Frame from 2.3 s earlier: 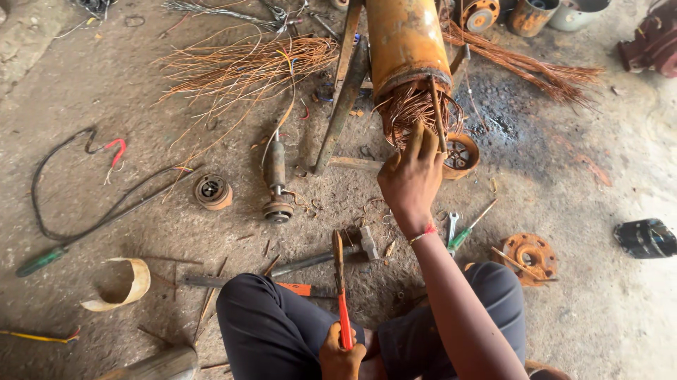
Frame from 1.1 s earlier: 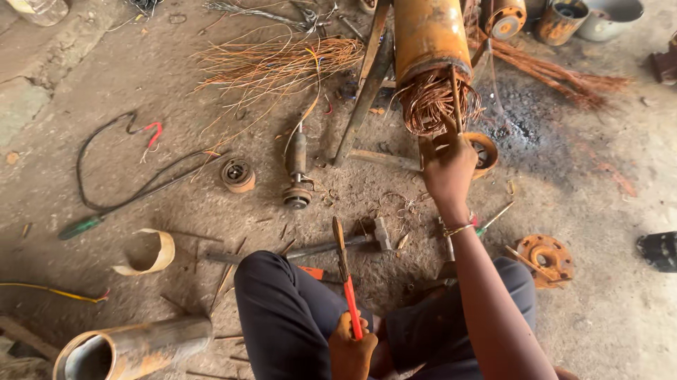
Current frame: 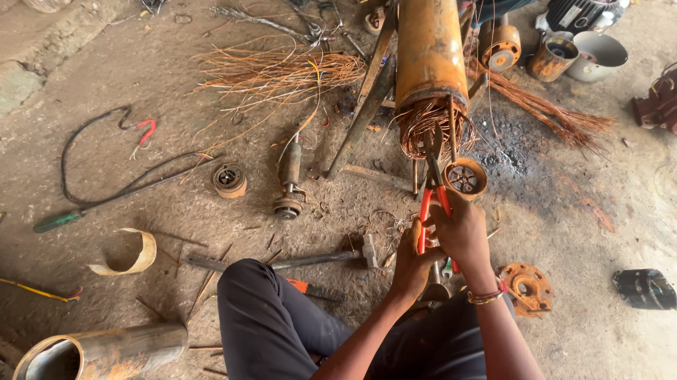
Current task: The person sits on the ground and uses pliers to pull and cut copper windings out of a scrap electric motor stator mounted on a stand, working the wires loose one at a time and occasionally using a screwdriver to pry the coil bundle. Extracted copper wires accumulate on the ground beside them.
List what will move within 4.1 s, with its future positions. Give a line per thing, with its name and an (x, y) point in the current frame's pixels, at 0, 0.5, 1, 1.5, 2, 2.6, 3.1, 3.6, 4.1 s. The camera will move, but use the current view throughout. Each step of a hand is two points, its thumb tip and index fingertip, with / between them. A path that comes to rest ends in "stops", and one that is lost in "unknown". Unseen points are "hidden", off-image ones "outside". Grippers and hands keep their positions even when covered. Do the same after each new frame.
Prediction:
red-handled cutting pliers: (435, 187) (440, 184) (447, 179) (430, 162) (356, 246) (354, 258) (375, 244) (377, 238) (415, 229)
left hand: (449, 251)/(436, 218) (445, 230)/(443, 204) (449, 234)/(456, 215) (416, 208)/(428, 213) (354, 282)/(366, 300) (350, 292)/(365, 312) (370, 281)/(387, 303) (370, 277)/(388, 301) (394, 259)/(414, 288)
right hand: (436, 206)/(433, 193) (442, 203)/(442, 199) (450, 193)/(451, 198) (421, 168)/(430, 191) (450, 143)/(443, 125) (457, 155)/(433, 132) (456, 166)/(436, 144) (450, 171)/(441, 167) (425, 250)/(433, 233)

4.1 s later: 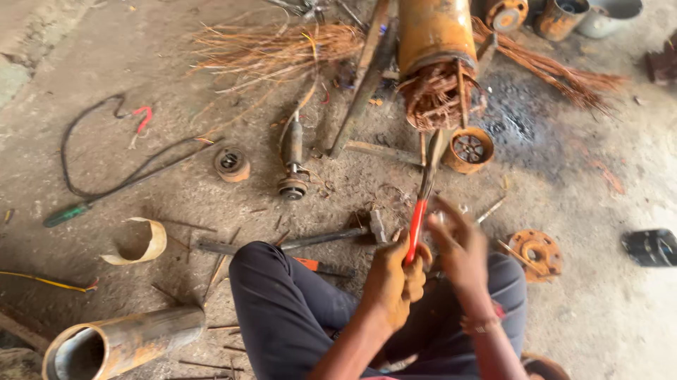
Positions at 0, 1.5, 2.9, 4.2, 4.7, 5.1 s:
red-handled cutting pliers: (422, 201) (437, 186) (443, 168) (461, 160) (449, 152) (443, 150)
left hand: (401, 232)/(422, 259) (429, 216)/(454, 235) (432, 180)/(436, 217) (482, 150)/(480, 153) (476, 151)/(467, 160) (461, 159)/(455, 167)
right hand: (432, 222)/(439, 204) (451, 190)/(440, 184) (463, 199)/(448, 188) (451, 207)/(461, 198) (441, 199)/(455, 170) (436, 190)/(443, 181)

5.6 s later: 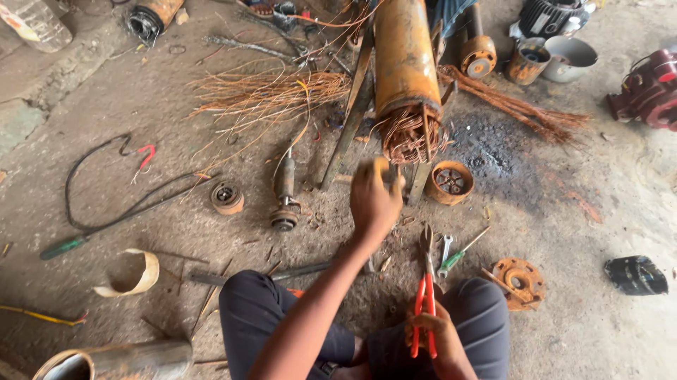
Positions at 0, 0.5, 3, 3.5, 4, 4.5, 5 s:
red-handled cutting pliers: (427, 283) (427, 294) (370, 286) (369, 289) (369, 292) (369, 295) (364, 307)
left hand: (401, 180)/(386, 169) (400, 173)/(403, 150) (399, 153)/(401, 121) (397, 161)/(399, 131) (400, 164)/(401, 134) (401, 161)/(401, 133) (402, 164)/(399, 140)
right hand: (416, 319)/(412, 311) (414, 329)/(412, 318) (385, 313)/(384, 296) unknown

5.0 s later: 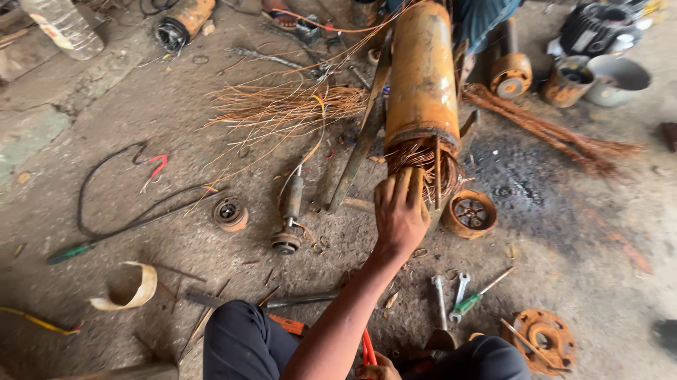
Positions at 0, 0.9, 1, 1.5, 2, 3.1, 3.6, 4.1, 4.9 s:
red-handled cutting pliers: (368, 343) (454, 285) (453, 281) (451, 243) (454, 231) (446, 207) (440, 206) (437, 205) (431, 213)
left hand: (417, 195)/(416, 170) (420, 197)/(415, 164) (421, 198)/(416, 165) (423, 196)/(418, 165) (427, 197)/(421, 169) (463, 253)/(480, 280) (436, 258)/(446, 276) (443, 251)/(434, 274) (441, 267)/(452, 277)
right hand: (358, 357)/(355, 339) (447, 358)/(443, 301) (449, 349)/(443, 296) (446, 299)/(444, 257) (445, 280)/(461, 240) (456, 235)/(434, 221) (442, 211)/(458, 236) (450, 212)/(442, 230) (426, 216)/(429, 224)

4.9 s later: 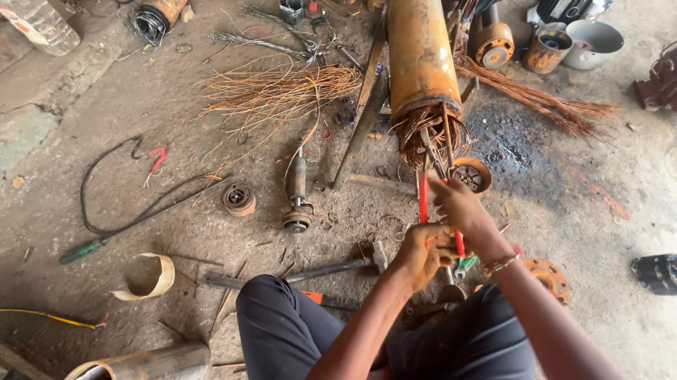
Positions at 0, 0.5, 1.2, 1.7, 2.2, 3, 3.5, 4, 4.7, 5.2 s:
red-handled cutting pliers: (434, 179) (430, 187) (401, 261) (355, 286) (351, 284) (361, 277) (360, 284) (356, 316) (348, 297) (349, 295)
green-handled screwdriver: (471, 260) (471, 260) (471, 260) (471, 260) (471, 260) (471, 260) (471, 260) (471, 260) (465, 234) (463, 182)
left hand: (446, 228)/(457, 236) (448, 237)/(447, 247) (426, 324)/(421, 304) (384, 339)/(374, 318) (378, 333)/(372, 314) (388, 326)/(381, 310) (384, 328)/(383, 322) (363, 339)/(376, 350) (338, 295)/(341, 302) (342, 280)/(333, 284)
right hand: (430, 183)/(432, 190) (418, 203)/(436, 217) (424, 211)/(431, 181) (454, 166)/(447, 152) (449, 178)/(447, 151) (413, 183)/(425, 144) (399, 271)/(399, 272) (432, 265)/(430, 260) (454, 222)/(456, 219) (652, 114)/(644, 115)

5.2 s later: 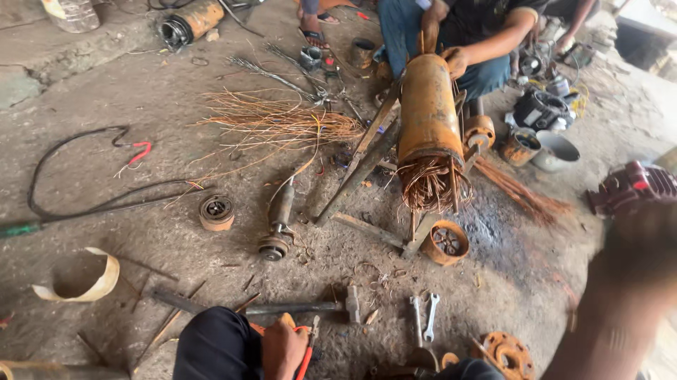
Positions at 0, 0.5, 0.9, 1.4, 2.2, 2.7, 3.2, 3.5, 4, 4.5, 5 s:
red-handled cutting pliers: (308, 344) (315, 345) (311, 350) (309, 350) (303, 359) (302, 358) (303, 354) (303, 352) (303, 349) (308, 353) (334, 340)
green-handled screwdriver: (456, 241) (461, 188) (467, 144) (442, 154) (448, 158) (455, 147) (468, 134) (457, 148) (467, 124) (438, 259) (424, 326)
left hand: (304, 326)/(293, 329) (312, 329)/(299, 333) (298, 335)/(291, 338) (295, 337)/(290, 339) (285, 346)/(280, 347) (284, 340)/(281, 342) (286, 334)/(282, 335) (285, 332)/(281, 334) (288, 329)/(284, 330) (301, 347)/(295, 346) (329, 351)/(327, 351)
right hand: (630, 207)/(624, 206) (485, 82)/(486, 100) (527, 73)/(517, 82) (491, 74)/(480, 105) (483, 101)/(480, 130) (491, 89)/(488, 118) (516, 62)/(510, 95) (491, 76)/(488, 104) (498, 53)/(499, 82) (534, 234)/(543, 225) (375, 327)/(375, 322)

